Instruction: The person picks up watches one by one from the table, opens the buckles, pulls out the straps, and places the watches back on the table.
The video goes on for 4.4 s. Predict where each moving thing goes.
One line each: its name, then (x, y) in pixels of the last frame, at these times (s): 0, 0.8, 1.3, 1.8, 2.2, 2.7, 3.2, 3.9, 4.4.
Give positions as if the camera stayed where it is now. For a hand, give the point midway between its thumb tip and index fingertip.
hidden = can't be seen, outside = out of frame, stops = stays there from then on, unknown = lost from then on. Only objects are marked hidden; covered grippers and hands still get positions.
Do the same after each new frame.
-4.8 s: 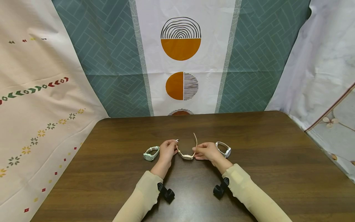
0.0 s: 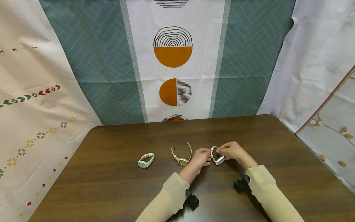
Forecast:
white wristwatch: (219, 160) (216, 161) (215, 160) (216, 162) (216, 161) (216, 162) (216, 164) (213, 166) (212, 167)

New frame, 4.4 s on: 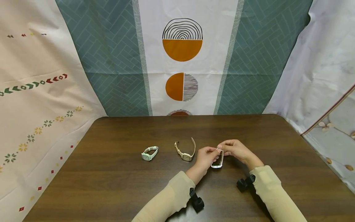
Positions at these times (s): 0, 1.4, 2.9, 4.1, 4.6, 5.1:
left hand: (219, 151) (218, 153) (218, 147) (220, 154) (217, 150) (213, 146)
right hand: (217, 148) (216, 150) (219, 140) (219, 141) (218, 141) (213, 149)

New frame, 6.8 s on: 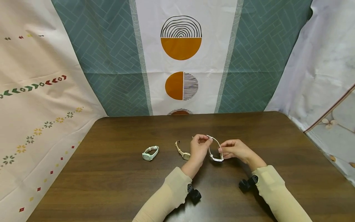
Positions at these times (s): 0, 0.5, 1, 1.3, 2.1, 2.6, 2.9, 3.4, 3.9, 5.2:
white wristwatch: (217, 159) (229, 155) (229, 158) (227, 158) (228, 156) (227, 158) (227, 159) (222, 161) stops
left hand: (209, 140) (215, 137) (217, 139) (216, 141) (214, 143) (213, 139) (209, 133) (188, 125) (164, 131) (148, 151)
right hand: (217, 150) (227, 149) (230, 150) (230, 151) (230, 152) (231, 152) (230, 148) (210, 139) (182, 139) (157, 152)

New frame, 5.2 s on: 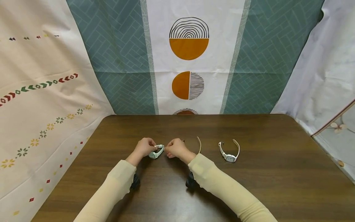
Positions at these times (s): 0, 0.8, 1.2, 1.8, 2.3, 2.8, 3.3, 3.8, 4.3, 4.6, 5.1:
mint green wristwatch: (155, 154) (158, 160) (158, 161) (157, 159) (157, 159) stops

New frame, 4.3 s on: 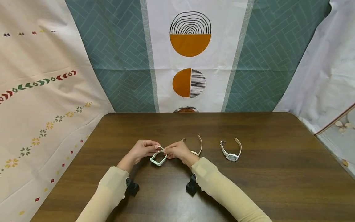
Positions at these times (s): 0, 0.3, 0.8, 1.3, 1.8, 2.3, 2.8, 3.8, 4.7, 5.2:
left hand: (157, 147) (157, 148) (159, 149) (160, 149) (160, 149) (159, 151) (159, 152) (158, 156) stops

